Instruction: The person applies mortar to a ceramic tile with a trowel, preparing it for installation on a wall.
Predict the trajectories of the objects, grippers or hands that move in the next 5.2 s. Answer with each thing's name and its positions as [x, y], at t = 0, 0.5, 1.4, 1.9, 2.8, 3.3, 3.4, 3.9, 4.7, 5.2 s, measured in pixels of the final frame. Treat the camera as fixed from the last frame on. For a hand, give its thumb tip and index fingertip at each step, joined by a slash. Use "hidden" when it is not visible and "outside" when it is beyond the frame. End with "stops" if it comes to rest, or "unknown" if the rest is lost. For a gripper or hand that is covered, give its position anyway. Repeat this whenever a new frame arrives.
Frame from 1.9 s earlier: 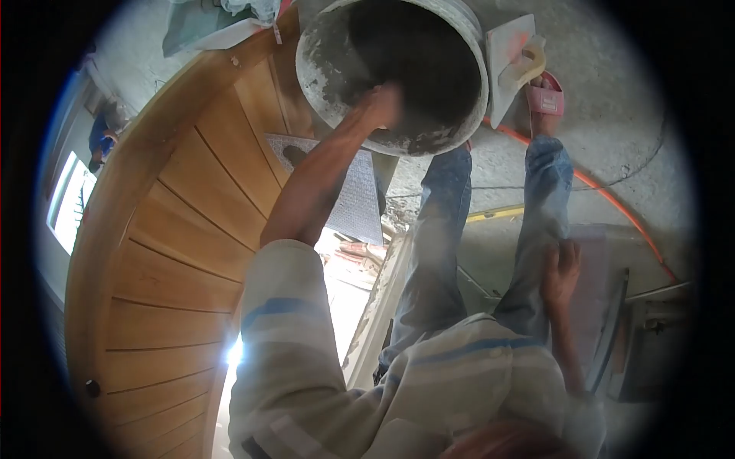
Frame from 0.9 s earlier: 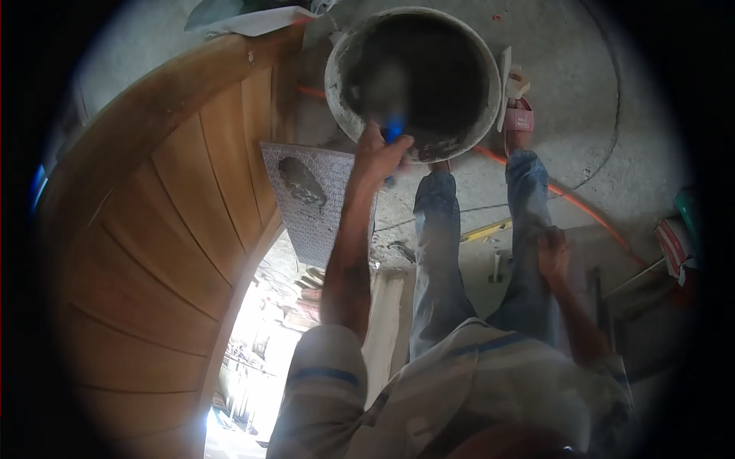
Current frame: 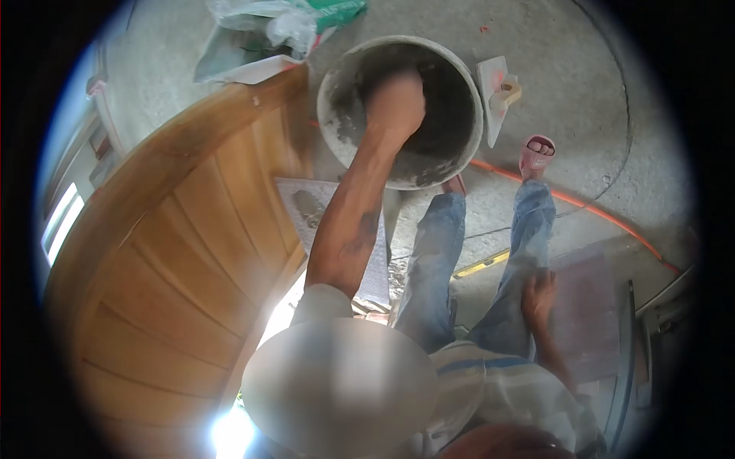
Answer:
blue-handled metal trowel: [388, 137] [394, 133] [367, 105] [395, 120] [388, 98] [355, 121] [374, 115] [425, 111] [381, 175] [320, 260]
left hand: [413, 93]/[415, 91] [380, 170]/[377, 154] [363, 133]/[358, 121] [371, 151]/[367, 135] [397, 116]/[392, 114] [371, 144]/[371, 142] [381, 130]/[382, 127] [433, 123]/[426, 123] [392, 197]/[398, 200] [332, 269]/[319, 266]
right hand: [533, 279]/[538, 274] [535, 279]/[540, 274] [543, 271]/[549, 266] [545, 270]/[550, 265] [551, 260]/[556, 255] [568, 239]/[572, 231] [569, 242]/[573, 234] [556, 235]/[560, 225] [564, 237]/[569, 228] [535, 255]/[546, 246]

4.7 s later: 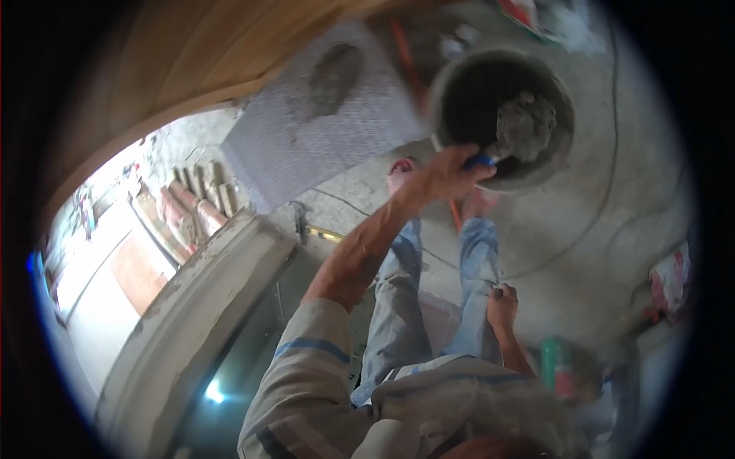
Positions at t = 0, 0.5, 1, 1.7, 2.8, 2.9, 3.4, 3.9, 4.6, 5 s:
blue-handled metal trowel: [497, 150] [307, 124] [285, 126] [271, 107] [343, 161] [343, 151] [375, 165] [313, 107] [317, 89] [333, 127]
left hand: [489, 171]/[478, 173] [305, 143]/[295, 127] [277, 155]/[271, 138] [267, 113]/[256, 128] [337, 169]/[343, 192] [336, 163]/[347, 185] [363, 170]/[376, 188] [320, 117]/[315, 143] [324, 81]/[325, 106] [335, 142]/[324, 157]
right hand: [497, 290]/[499, 287] [472, 286]/[478, 285] [451, 289]/[459, 289] [440, 297]/[449, 293] [450, 291]/[457, 291] stops

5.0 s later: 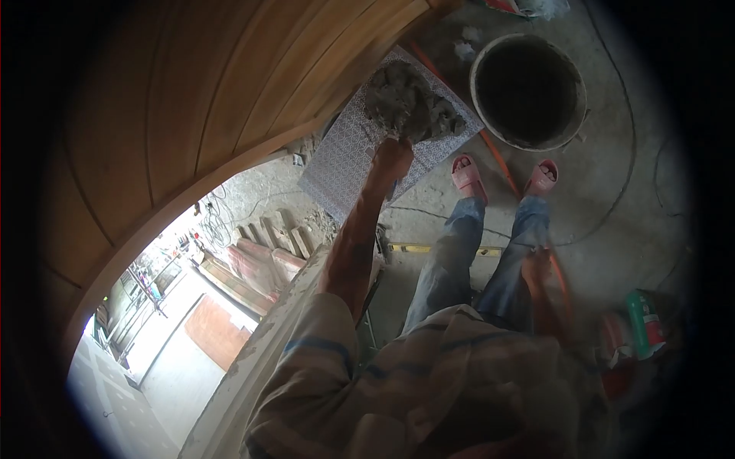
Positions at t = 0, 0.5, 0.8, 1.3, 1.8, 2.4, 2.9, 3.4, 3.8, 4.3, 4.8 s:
blue-handled metal trowel: [405, 133] [437, 149] [393, 146] [394, 158] [354, 187] [512, 108] [507, 98] [533, 113] [547, 107] [372, 160] [351, 172]
left hand: [411, 144]/[405, 159] [438, 153]/[444, 170] [400, 157]/[389, 163] [393, 170]/[386, 173] [356, 199]/[356, 207] [502, 125]/[492, 119] [508, 110]/[503, 106] [533, 120]/[526, 113] [540, 120]/[529, 113] [375, 175]/[371, 173] [354, 188]/[345, 181]
right hand: [531, 252]/[538, 248] [532, 251]/[538, 247] [535, 249]/[540, 244] [538, 245]/[544, 241] [536, 236]/[541, 235] [551, 245]/[561, 232] [566, 231]/[569, 225] [566, 226]/[569, 220] [556, 232]/[561, 226] [530, 245]/[538, 237] [514, 249]/[524, 240]

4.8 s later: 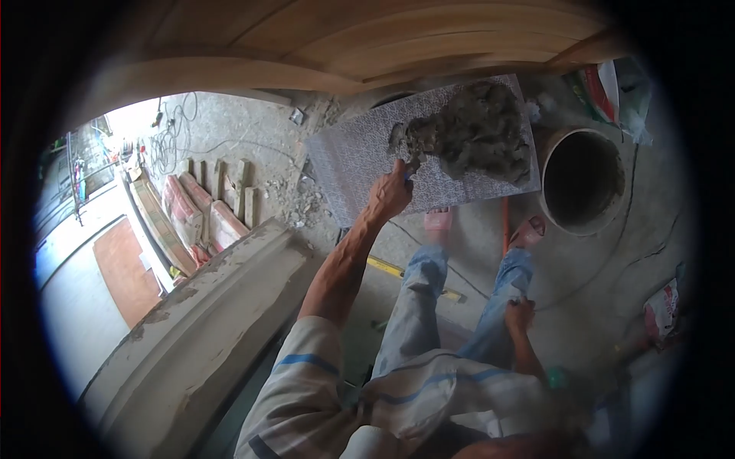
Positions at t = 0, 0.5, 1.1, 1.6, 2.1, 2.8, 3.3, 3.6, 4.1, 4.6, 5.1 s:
blue-handled metal trowel: [411, 164] [423, 147] [399, 142] [411, 159] [408, 208] [456, 214] [478, 214] [445, 214] [429, 208] [396, 174] [407, 178]
left hand: [406, 183]/[398, 170] [417, 157]/[405, 157] [402, 144]/[387, 168] [414, 163]/[417, 185] [406, 210]/[396, 234] [447, 215]/[449, 239] [478, 231]/[475, 216] [446, 229]/[440, 234] [424, 221]/[411, 217] [398, 178]/[386, 187] [391, 190]/[390, 188]

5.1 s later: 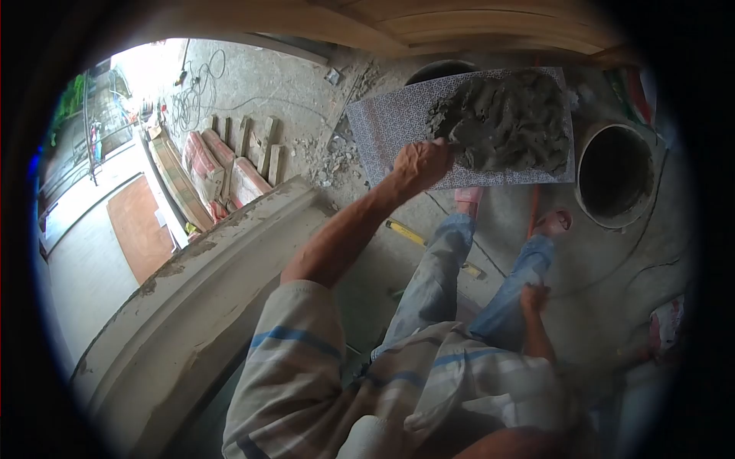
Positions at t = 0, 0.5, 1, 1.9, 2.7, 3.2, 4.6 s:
blue-handled metal trowel: [455, 143] [415, 142] [397, 127] [413, 143] [496, 203] [618, 143] [611, 200]
left hand: [438, 153]/[437, 151] [407, 151]/[392, 154] [388, 134]/[381, 145] [408, 140]/[401, 170] [492, 229]/[474, 223] [611, 154]/[607, 151] [595, 209]/[599, 200]
right hand: [529, 286]/[538, 282] [529, 286]/[537, 282] [528, 286]/[537, 280] [533, 289]/[541, 284] [550, 290]/[555, 289] [565, 300]/[566, 297] [569, 291]/[570, 290]

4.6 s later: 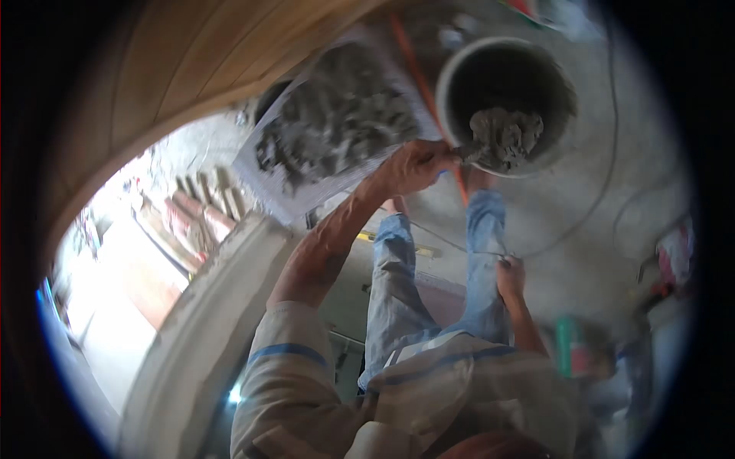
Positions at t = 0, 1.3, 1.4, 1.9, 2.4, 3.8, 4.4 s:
blue-handled metal trowel: [470, 151] [254, 182] [247, 189] [220, 195] [240, 201] [237, 213] [232, 214]
left hand: [445, 173]/[448, 160] [255, 195]/[260, 191] [246, 202]/[250, 202] [221, 193]/[226, 214] [241, 208]/[245, 217] [236, 221]/[236, 223] [230, 219]/[238, 226]
right hand: [499, 262]/[505, 258] [443, 275]/[456, 268] [446, 274]/[459, 266] [448, 272]/[460, 263] [420, 196]/[426, 192] [411, 148]/[418, 149] [413, 146]/[418, 149]

